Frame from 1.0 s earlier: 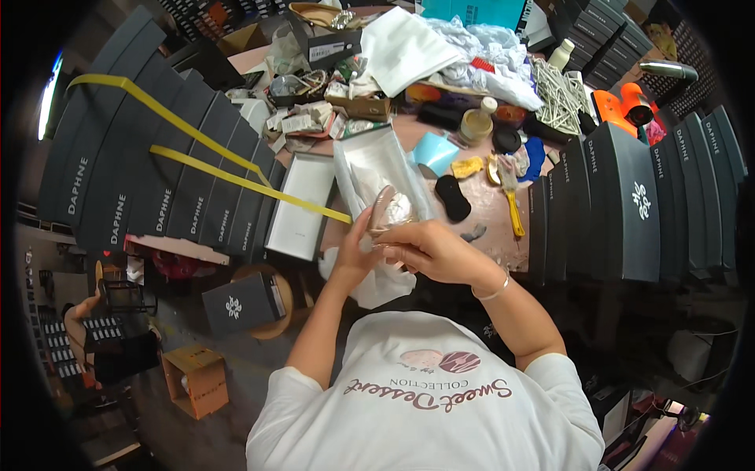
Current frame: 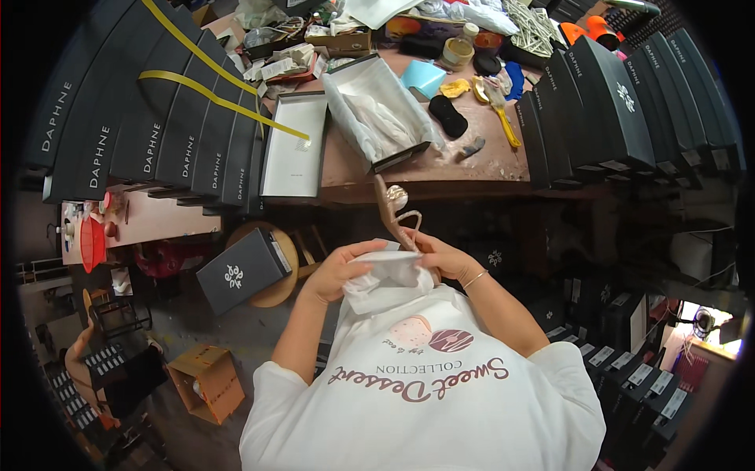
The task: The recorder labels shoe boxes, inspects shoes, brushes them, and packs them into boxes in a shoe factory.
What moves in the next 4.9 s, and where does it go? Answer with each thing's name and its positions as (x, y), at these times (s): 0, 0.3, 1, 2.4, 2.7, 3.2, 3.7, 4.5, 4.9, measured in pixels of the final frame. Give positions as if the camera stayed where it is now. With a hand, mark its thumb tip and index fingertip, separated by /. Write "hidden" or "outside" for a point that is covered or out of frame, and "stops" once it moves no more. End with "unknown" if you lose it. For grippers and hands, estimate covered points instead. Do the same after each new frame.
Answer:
beige heeled sandal: (399, 221) (440, 208) (476, 225) (450, 222) hidden hidden hidden hidden hidden
white shoe dust bag: (387, 278) (390, 263) (408, 223) (449, 186) (446, 191) (484, 169) (475, 145) (501, 113) (501, 113)
white tissue paper box liner: (399, 102) (399, 102) (399, 102) (399, 102) (399, 102) (399, 102) (399, 102) (395, 108) (341, 124)
left hand: (373, 264)/(384, 248) (360, 255)/(367, 245) (389, 202)/(384, 200) (437, 222)/(438, 211) (456, 253)/(471, 239) (476, 235)/(495, 224) (434, 114)/(432, 113) (358, 179)/(368, 189) (335, 166)/(338, 167)
right hand: (417, 263)/(397, 229) (464, 225)/(429, 213) (502, 233)/(466, 218) (463, 213)/(445, 212) (460, 200)/(451, 185) (482, 159)/(468, 152) (475, 148)/(466, 145) (409, 132)/(404, 116) (389, 134)/(393, 132)

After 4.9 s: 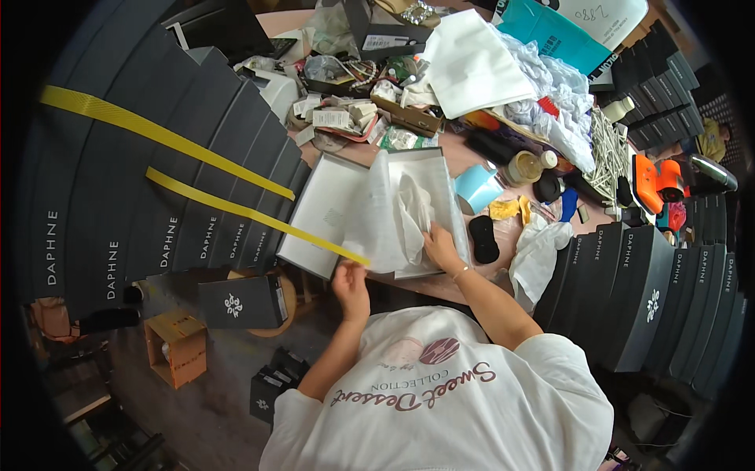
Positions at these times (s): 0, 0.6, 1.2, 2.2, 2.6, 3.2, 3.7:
white shoe dust bag: (537, 256) (537, 256) (562, 255) (415, 182) (411, 189) (414, 202) hidden
dark shoe box lid with white interior: (323, 214) (323, 214) (323, 214) (323, 214) (323, 214) (323, 214) (398, 190)
white tissue paper box liner: (377, 214) (424, 221) (436, 223) (423, 238) (446, 229) (451, 222) (420, 218)
left hand: (357, 262)/(359, 264) (407, 235)/(403, 209) (477, 213)/(475, 207) (415, 199)/(399, 190) (425, 226)/(404, 190) (365, 225)/(349, 204) (378, 274)/(369, 271)
right hand: (421, 232)/(427, 228) (510, 282)/(528, 253) (583, 245)/(583, 231) (421, 216)/(426, 204) (456, 232)/(460, 234) (445, 254)/(468, 219) (411, 228)/(417, 204)

